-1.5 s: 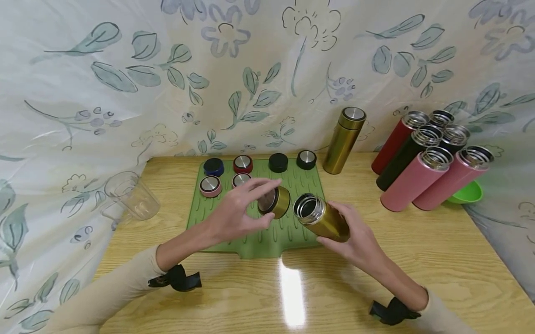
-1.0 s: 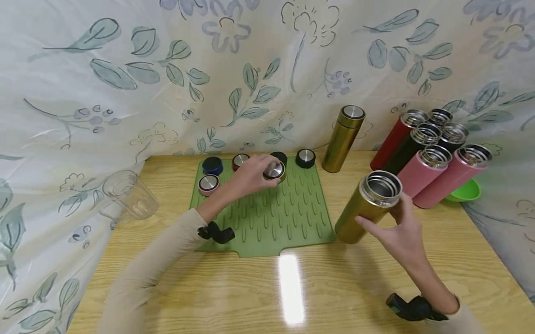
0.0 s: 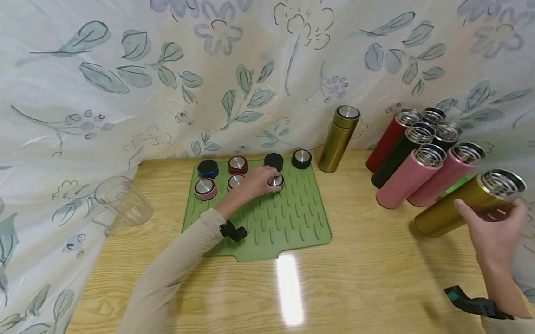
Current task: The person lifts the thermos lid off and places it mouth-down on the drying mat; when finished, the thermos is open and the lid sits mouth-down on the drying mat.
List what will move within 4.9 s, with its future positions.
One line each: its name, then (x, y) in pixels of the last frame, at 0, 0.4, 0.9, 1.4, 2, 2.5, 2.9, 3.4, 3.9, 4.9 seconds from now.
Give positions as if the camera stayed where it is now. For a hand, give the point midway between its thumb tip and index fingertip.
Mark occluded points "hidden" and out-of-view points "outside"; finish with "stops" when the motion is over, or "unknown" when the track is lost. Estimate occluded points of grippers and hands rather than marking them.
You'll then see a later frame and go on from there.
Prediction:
gold thermos body: (337, 145) (337, 145) (337, 145) (337, 145) (337, 145) (337, 146) (334, 156) (322, 188) (320, 216) (317, 221)
gold thermos lid: (347, 116) (347, 116) (347, 116) (347, 116) (347, 116) (347, 117) (327, 127) (292, 181) (285, 212) (279, 215)
left hand: (281, 184) (281, 184) (282, 184) (284, 181) (299, 170) (285, 165) (285, 163) (294, 182) (284, 216) (277, 217)
right hand: (483, 198) (485, 197) (482, 189) (496, 187) (359, 147) (342, 138) (335, 146) (318, 186) (316, 215) (312, 225)

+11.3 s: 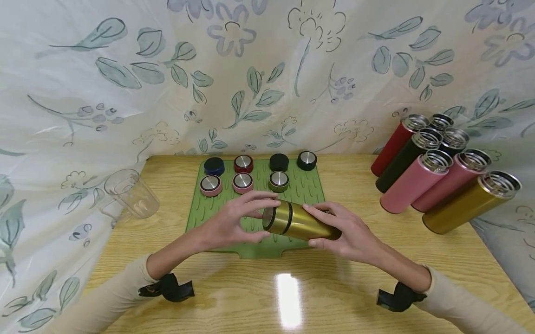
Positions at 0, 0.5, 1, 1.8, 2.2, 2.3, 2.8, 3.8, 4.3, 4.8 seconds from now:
gold thermos body: (315, 223) (317, 223) (317, 222) (316, 223) (317, 221) (317, 221) (316, 218) (376, 210) (417, 206) hidden
gold thermos lid: (277, 217) (279, 216) (280, 215) (279, 214) (279, 213) (279, 213) (270, 207) (295, 183) (309, 180) hidden
left hand: (276, 220) (279, 219) (281, 217) (282, 216) (281, 216) (281, 215) (273, 203) (304, 186) (316, 181) unknown
right hand: (310, 226) (313, 225) (313, 225) (313, 225) (314, 224) (314, 224) (318, 224) (384, 207) (429, 205) unknown

